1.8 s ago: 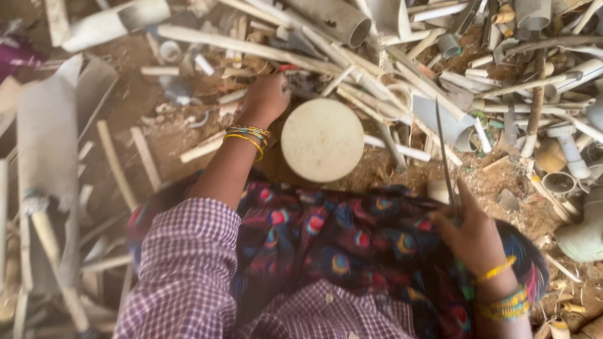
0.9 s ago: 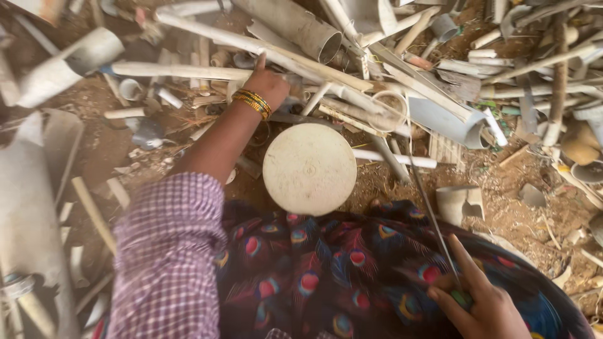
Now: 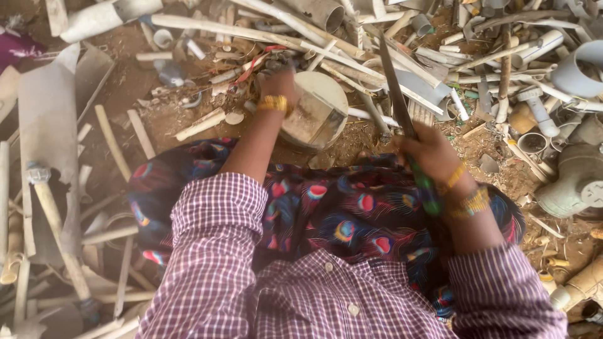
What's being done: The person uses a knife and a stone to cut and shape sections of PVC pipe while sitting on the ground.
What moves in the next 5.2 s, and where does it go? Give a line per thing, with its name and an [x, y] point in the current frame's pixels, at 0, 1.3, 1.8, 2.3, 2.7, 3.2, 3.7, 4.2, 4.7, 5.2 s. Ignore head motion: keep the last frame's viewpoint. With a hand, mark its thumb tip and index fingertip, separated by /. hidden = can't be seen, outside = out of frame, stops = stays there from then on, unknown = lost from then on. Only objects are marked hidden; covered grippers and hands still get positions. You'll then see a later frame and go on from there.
long knife with green handle: [402, 113] [383, 109] [374, 113] [362, 123] [343, 146] [341, 122] [324, 157] [326, 128] [322, 130] [311, 130]
curved broken PVC pipe section: [306, 115] [321, 70] [317, 86] [307, 100] [304, 110] [302, 107] [303, 106] [302, 104] [305, 107] [311, 105]
left hand: [296, 85]/[291, 72] [294, 90]/[289, 85] [290, 95]/[283, 93] [278, 109]/[270, 108] [284, 121]/[271, 121] [283, 126]/[276, 125] [283, 120]/[278, 120] [282, 116]/[279, 118] stops
right hand: [397, 140]/[395, 144] [379, 141]/[375, 142] [374, 146]/[373, 146] [369, 153]/[369, 148] [360, 165]/[358, 160] [356, 152]/[353, 139] [338, 174]/[336, 154] [344, 171]/[336, 155] [335, 165]/[335, 149] [327, 161]/[327, 150]

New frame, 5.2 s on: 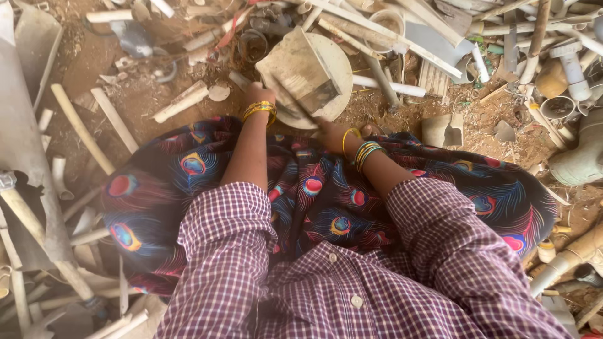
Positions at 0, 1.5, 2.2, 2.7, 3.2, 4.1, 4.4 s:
long knife with green handle: [298, 103] [311, 84] [309, 83] [295, 100] [312, 108] [306, 110] [302, 109]
left hand: [269, 89]/[266, 92] [274, 90]/[267, 89] [273, 89]/[267, 86] [276, 88]/[271, 89] [272, 79]/[272, 85] [268, 68]/[274, 86] [268, 67]/[275, 84]
right hand: [318, 138]/[318, 124] [325, 121]/[333, 114] [321, 118]/[329, 114] [313, 139]/[321, 130] [329, 152]/[325, 141] [318, 150]/[320, 143] [317, 151]/[321, 139]

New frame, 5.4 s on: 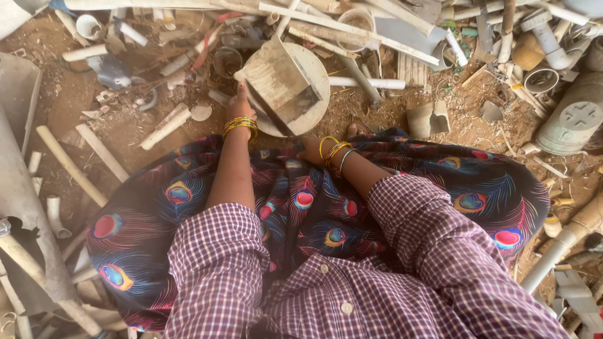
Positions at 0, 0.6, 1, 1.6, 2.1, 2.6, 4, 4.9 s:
long knife with green handle: [274, 116] [282, 120] [278, 116] [272, 118] [281, 119] [284, 118] [304, 124] [299, 99]
curved broken PVC pipe section: [276, 80] [275, 79] [275, 77] [275, 77] [275, 77] [274, 75] [274, 84] [274, 98]
left hand: [240, 80]/[247, 98] [239, 81]/[249, 96] [239, 80]/[247, 95] [240, 81]/[248, 99] [241, 79]/[249, 96] [259, 92]/[255, 98] [262, 93]/[252, 96] [267, 120]/[255, 115]
right hand: [297, 157]/[300, 142] [309, 157]/[312, 149] [306, 157]/[307, 141] [303, 161]/[303, 146] [302, 161]/[301, 152] [311, 162]/[306, 154] [309, 148]/[311, 134] [314, 141]/[320, 128]

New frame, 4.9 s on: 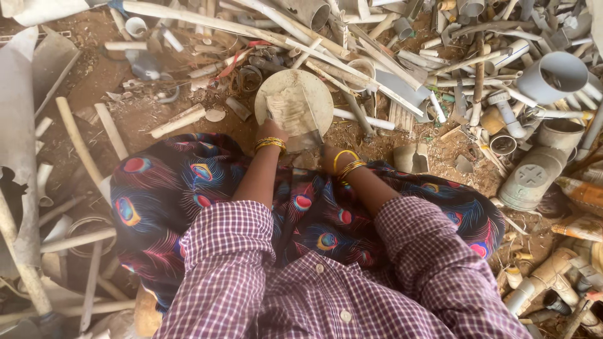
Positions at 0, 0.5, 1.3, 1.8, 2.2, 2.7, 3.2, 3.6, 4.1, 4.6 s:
long knife with green handle: [314, 121] [416, 71] [431, 135] [506, 60] [478, 65] [442, 71] [405, 78] [312, 125] [312, 126] [299, 137]
left hand: [281, 132]/[271, 126] [284, 127]/[269, 120] [283, 125]/[269, 122] [287, 120]/[274, 118] [288, 119]/[273, 118] [287, 120]/[273, 118] [282, 121]/[270, 118] [273, 124]/[264, 118] [264, 126]/[259, 118] [268, 130]/[264, 129]
right hand: [319, 160]/[325, 150] [418, 122]/[425, 110] [454, 163]/[464, 151] [535, 101]/[545, 91] [462, 138]/[469, 128] [400, 175]/[407, 169] [389, 110]/[398, 116] [304, 152]/[314, 147] [306, 152]/[320, 145] [302, 187]/[308, 172]

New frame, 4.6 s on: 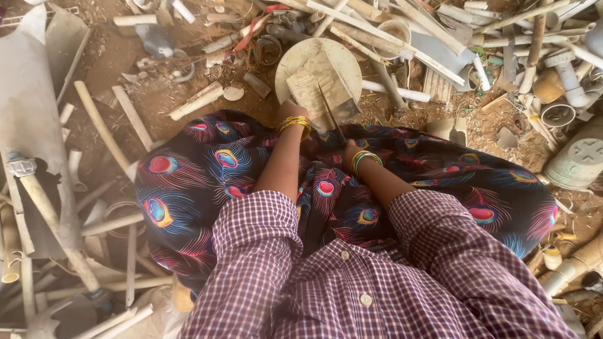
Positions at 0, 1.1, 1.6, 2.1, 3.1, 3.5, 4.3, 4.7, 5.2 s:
long knife with green handle: [332, 115] [318, 104] [350, 91] [344, 86] [344, 88] [348, 92] [358, 112] [344, 114] [352, 118]
left hand: [300, 110]/[295, 108] [312, 101]/[303, 101] [313, 104]/[303, 103] [316, 106]/[304, 104] [311, 100]/[301, 99] [312, 100]/[303, 98] [308, 98]/[302, 96] [313, 102]/[303, 98] [313, 102]/[304, 101]
right hand: [336, 167]/[342, 151] [339, 140]/[343, 131] [346, 130]/[344, 114] [349, 124]/[352, 118] [346, 134]/[359, 121] [347, 132]/[351, 118] [370, 154]/[376, 132] [368, 146]/[372, 132] [371, 138]/[366, 123]

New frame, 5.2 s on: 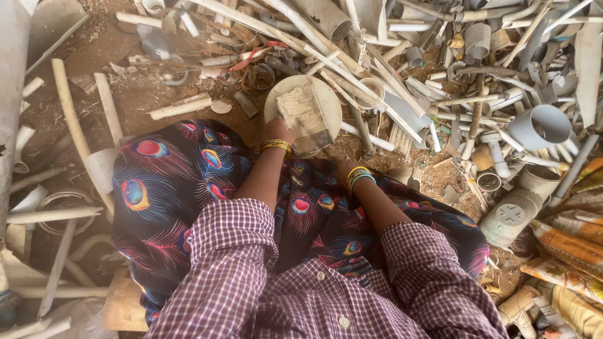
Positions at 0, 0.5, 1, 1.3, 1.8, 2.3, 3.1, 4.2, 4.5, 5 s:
long knife with green handle: [323, 153] [337, 126] [349, 113] [351, 109] [346, 108] [352, 117] [301, 143] hidden hidden hidden
curved broken PVC pipe section: [302, 117] [301, 118] [298, 69] [295, 70] [304, 75] [302, 101] [297, 112] [301, 112] [299, 112] [297, 117]
left hand: [291, 130]/[282, 127] [290, 126]/[276, 130] [282, 94]/[274, 95] [276, 90]/[268, 83] [281, 91]/[275, 90] [278, 112]/[271, 114] [275, 127]/[269, 124] [280, 122]/[271, 120] stops
right hand: [337, 174]/[335, 160] [347, 156]/[349, 150] [349, 151]/[354, 143] [350, 148]/[357, 141] [348, 149]/[357, 141] [351, 149]/[360, 141] [320, 181]/[320, 167] [317, 180]/[320, 170] [318, 184]/[315, 165] [321, 178]/[326, 167]

